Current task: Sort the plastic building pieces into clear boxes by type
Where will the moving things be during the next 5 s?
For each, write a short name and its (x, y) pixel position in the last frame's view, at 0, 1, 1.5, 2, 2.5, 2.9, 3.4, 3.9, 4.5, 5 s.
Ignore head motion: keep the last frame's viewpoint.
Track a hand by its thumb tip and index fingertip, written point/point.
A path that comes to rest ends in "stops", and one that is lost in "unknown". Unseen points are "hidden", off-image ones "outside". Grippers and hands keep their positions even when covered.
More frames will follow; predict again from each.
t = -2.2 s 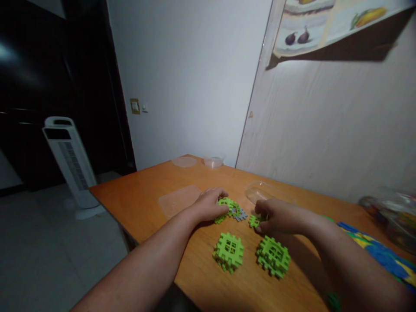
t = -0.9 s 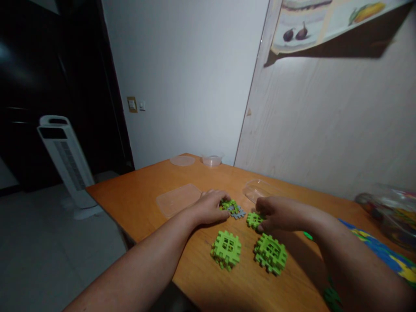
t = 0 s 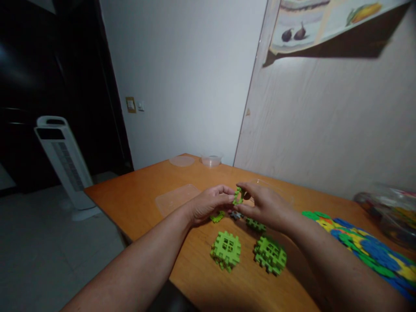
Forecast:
green waffle building piece: (239, 197) (254, 218) (255, 223) (255, 223) hidden hidden hidden hidden hidden hidden
green waffle building piece: (218, 215) (218, 209) (224, 198) (234, 203) (258, 208) (256, 215) (255, 222) (255, 222) hidden hidden
green waffle building piece: hidden hidden (215, 216) (215, 216) (215, 216) (218, 210) (219, 203) (231, 197) (241, 209) (255, 215)
left hand: (236, 197)/(235, 196) (221, 221)/(222, 206) (226, 195)/(226, 190) (233, 196)/(235, 190) (225, 201)/(224, 193) (224, 222)/(222, 203) (228, 214)/(228, 194) (231, 194)/(228, 195) (232, 202)/(231, 194) (233, 215)/(238, 208)
right hand: (240, 206)/(238, 187) (260, 227)/(254, 214) (241, 208)/(240, 192) (239, 206)/(233, 196) (260, 216)/(257, 204) (255, 225)/(250, 207) (242, 206)/(236, 196) (237, 202)/(231, 199) (247, 219)/(243, 204) (253, 226)/(264, 220)

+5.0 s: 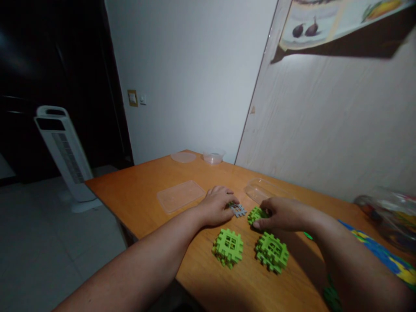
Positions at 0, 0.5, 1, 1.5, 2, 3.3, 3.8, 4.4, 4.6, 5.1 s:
grey waffle building piece: (239, 210) (239, 210) (239, 210) (239, 210) (239, 210) (237, 202) (254, 203) (262, 215) stops
clear rectangular plastic box: (265, 191) (265, 191) (265, 191) (265, 191) (265, 191) (265, 191) (265, 191) (265, 191) (271, 193) (237, 187)
green waffle building piece: hidden (226, 200) (223, 200) (239, 195) (238, 199) (258, 219) stops
left hand: (235, 213)/(240, 206) (228, 208)/(230, 196) (224, 207)/(226, 193) (236, 192)/(233, 191) (234, 196)/(233, 189) (241, 209)/(238, 190) (239, 198)/(235, 184) (224, 195)/(223, 188) (222, 195)/(221, 188) (213, 173)/(212, 178)
right hand: (255, 225)/(266, 220) (255, 200)/(257, 198) (251, 197)/(250, 194) (243, 198)/(236, 197) (242, 210)/(232, 191) (241, 209)/(237, 202) (256, 208)/(252, 195) (274, 200)/(275, 197) (276, 205)/(276, 203) (257, 191)/(254, 188)

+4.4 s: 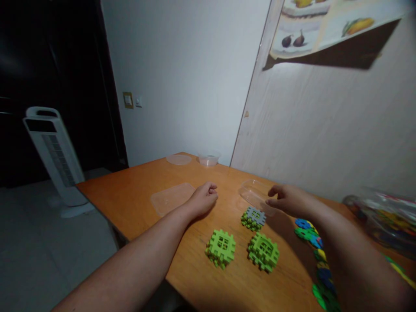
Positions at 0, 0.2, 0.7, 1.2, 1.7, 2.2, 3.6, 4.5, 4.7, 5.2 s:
grey waffle building piece: (255, 215) (255, 215) (255, 215) (255, 215) (255, 215) (254, 217) (206, 214) stops
clear rectangular plastic box: (259, 194) (259, 194) (228, 187) (219, 205) (219, 209) stops
green waffle building piece: (251, 220) (251, 220) (251, 220) (251, 220) (251, 220) (251, 220) (251, 220) (249, 217) (251, 206) (209, 204)
left hand: (219, 196)/(218, 190) (216, 196)/(216, 190) (207, 175)/(206, 180) (207, 177)/(206, 182) (208, 181)/(207, 186) (209, 179)/(210, 184) (205, 170)/(215, 183) stops
right hand: (266, 201)/(267, 198) (268, 205)/(269, 204) (250, 192)/(247, 190) (246, 201)/(238, 193) (256, 212)/(255, 205) (260, 217)/(255, 206) (211, 209)/(211, 204) (254, 222)/(249, 208) (248, 209)/(247, 199) (209, 208)/(212, 202)

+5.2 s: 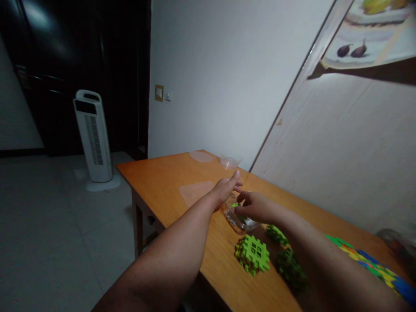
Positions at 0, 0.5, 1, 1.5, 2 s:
green waffle building piece: (277, 233) (277, 233) (279, 222) (237, 207) (233, 212)
green waffle building piece: (237, 206) (234, 215) (234, 215) (234, 215) hidden
right hand: (235, 210)/(237, 204) (271, 208)/(273, 207) (280, 223)/(276, 211) (236, 208)/(237, 200) (274, 209)/(274, 209)

